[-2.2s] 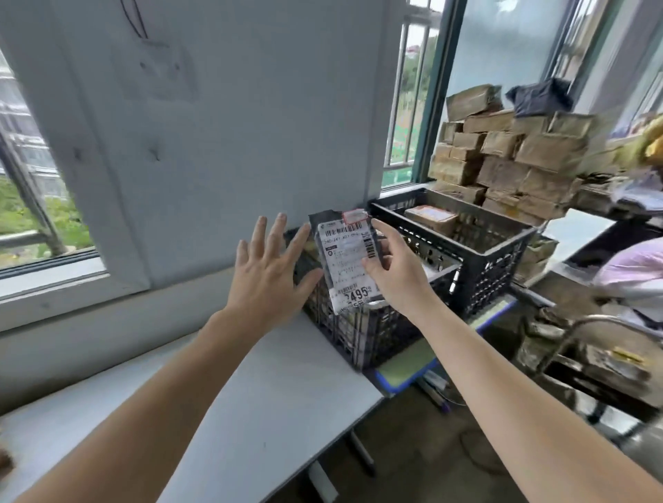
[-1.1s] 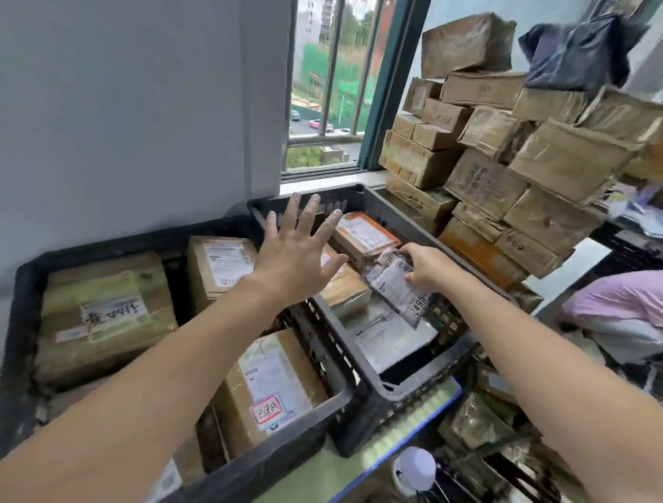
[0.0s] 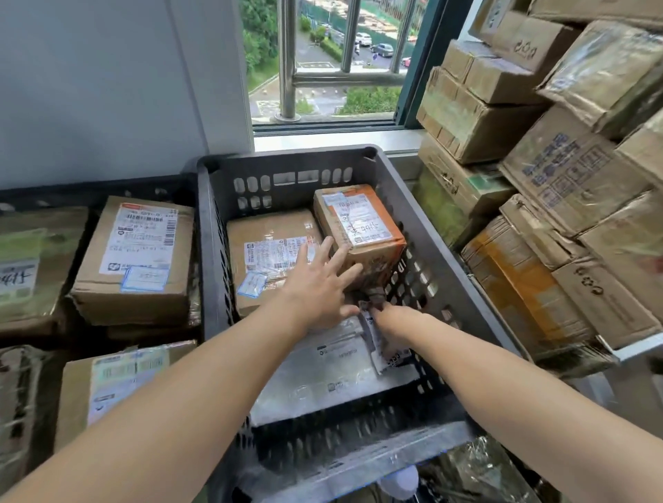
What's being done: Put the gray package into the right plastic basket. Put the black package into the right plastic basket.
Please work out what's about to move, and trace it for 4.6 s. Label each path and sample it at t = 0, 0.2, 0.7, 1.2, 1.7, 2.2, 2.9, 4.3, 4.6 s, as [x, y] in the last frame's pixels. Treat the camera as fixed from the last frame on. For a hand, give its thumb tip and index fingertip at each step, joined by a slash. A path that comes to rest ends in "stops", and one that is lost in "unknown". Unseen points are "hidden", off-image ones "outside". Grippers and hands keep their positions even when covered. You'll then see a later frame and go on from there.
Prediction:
left hand: [361, 304]/[362, 258] [353, 307]/[354, 256] [343, 304]/[331, 245] [320, 293]/[301, 215] outside unknown
right hand: [384, 340]/[373, 307] [363, 355]/[367, 324] [372, 333]/[366, 293] [346, 318]/[346, 241] outside unknown

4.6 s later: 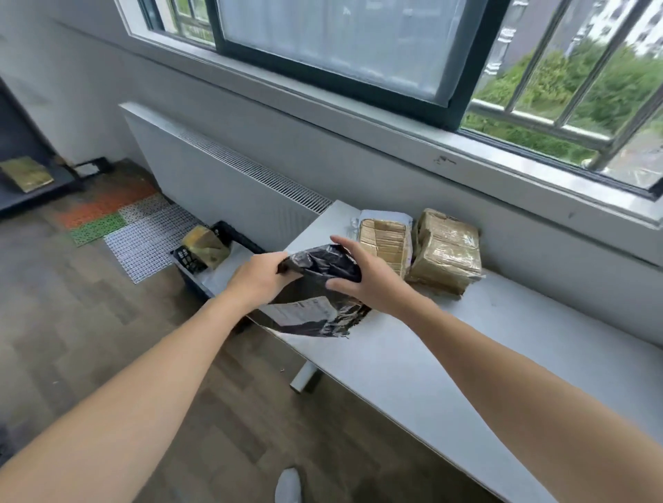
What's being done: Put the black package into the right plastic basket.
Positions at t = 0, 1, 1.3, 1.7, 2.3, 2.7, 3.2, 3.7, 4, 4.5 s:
black plastic package: [314, 292] [534, 296] [588, 302] [628, 286] outside outside hidden hidden hidden hidden
left hand: [301, 268]/[299, 266] [517, 242]/[503, 241] [622, 267]/[550, 243] [622, 258]/[570, 220] outside outside unknown
right hand: [326, 285]/[330, 239] [620, 279]/[651, 250] [656, 275]/outside outside outside unknown

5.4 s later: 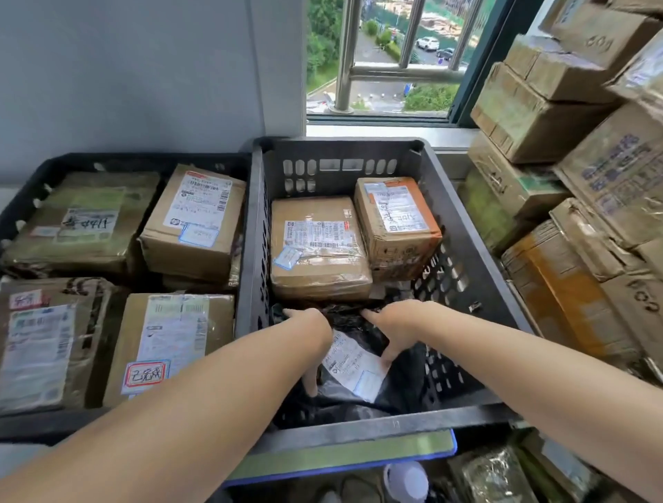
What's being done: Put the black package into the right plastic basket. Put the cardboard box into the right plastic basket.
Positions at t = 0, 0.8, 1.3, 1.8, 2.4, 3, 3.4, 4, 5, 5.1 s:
left hand: [319, 389]/[328, 331] [350, 378]/[346, 294] [37, 327]/outside unknown
right hand: [381, 371]/[361, 305] [387, 347]/[367, 264] [143, 310]/[141, 169] outside outside outside outside outside outside outside

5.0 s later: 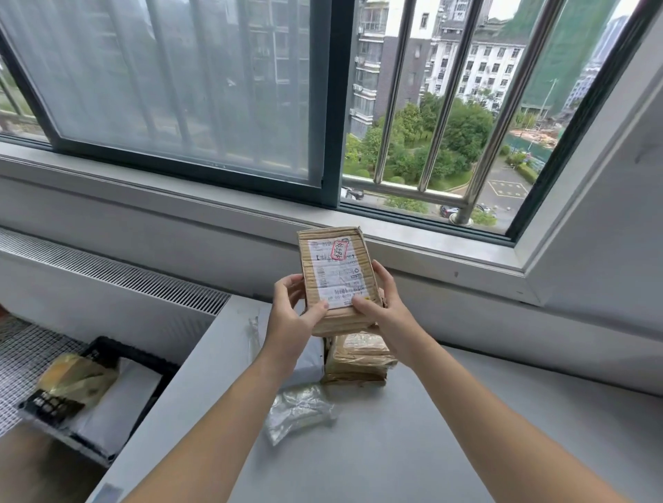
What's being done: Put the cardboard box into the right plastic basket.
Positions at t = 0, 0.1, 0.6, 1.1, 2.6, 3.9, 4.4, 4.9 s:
ribbed cardboard box with red-stamped label: [339, 278] [339, 283] [357, 339] [374, 365] [453, 284] [500, 349] [563, 402] outside
left hand: [326, 301]/[308, 277] [332, 308]/[307, 277] [351, 318]/[362, 300] [341, 338]/[349, 346] [439, 302]/[434, 263] [468, 373]/[462, 322] [524, 433]/[518, 361] outside
right hand: [348, 301]/[366, 263] [351, 305]/[369, 267] [365, 289]/[353, 280] [400, 272]/[392, 283] [502, 268]/[498, 242] [529, 366]/[585, 298] [602, 428]/outside outside

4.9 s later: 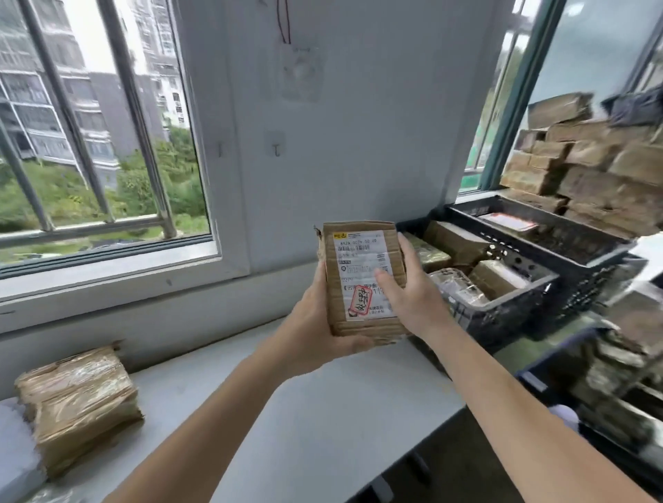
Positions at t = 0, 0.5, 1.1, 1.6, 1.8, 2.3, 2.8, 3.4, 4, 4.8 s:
ribbed cardboard box with red-stamped label: [364, 280] [565, 222] [569, 182] [581, 220] [582, 232] [569, 244] [569, 251] [564, 256] [580, 252] hidden
left hand: [375, 342]/[351, 254] [562, 264]/[533, 198] [574, 195]/[543, 172] [588, 231]/[540, 213] [589, 243]/[540, 231] [576, 268]/[536, 243] [572, 268]/[543, 248] [564, 276]/[538, 254] [554, 236]/[528, 215] [461, 301]/[418, 265]
right hand: [376, 267]/[393, 229] [547, 210]/[550, 189] [566, 173]/[573, 160] [566, 222]/[560, 204] [565, 238]/[553, 225] [553, 257]/[537, 231] [564, 263]/[536, 238] [571, 272]/[538, 246] [556, 240]/[534, 214] [459, 309]/[428, 256]

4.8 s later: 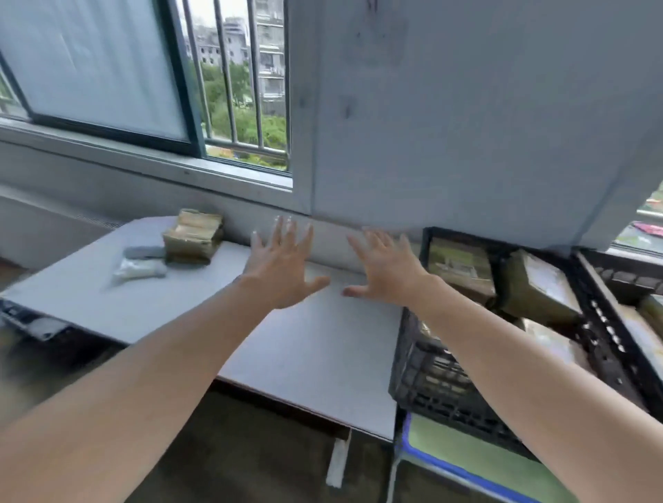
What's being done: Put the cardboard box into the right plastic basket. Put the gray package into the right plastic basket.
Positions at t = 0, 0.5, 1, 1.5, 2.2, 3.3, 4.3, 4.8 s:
light gray soft mailer package: [144, 252] [144, 252] [144, 252] [144, 252] [156, 237] [125, 191] [119, 187] [133, 156]
left hand: [329, 274]/[309, 220] [186, 241]/[161, 210] [167, 217]/[150, 196] [149, 214]/[143, 193] [145, 256]/[157, 238] [111, 173]/[114, 166] [101, 156]/[105, 159] [99, 140]/[96, 150]
right hand: [340, 289]/[348, 229] [211, 249]/[219, 207] [183, 224]/[191, 193] [158, 209]/[173, 185] [153, 240]/[169, 223] [126, 170]/[134, 164] [121, 154]/[126, 155] [144, 147]/[175, 135]

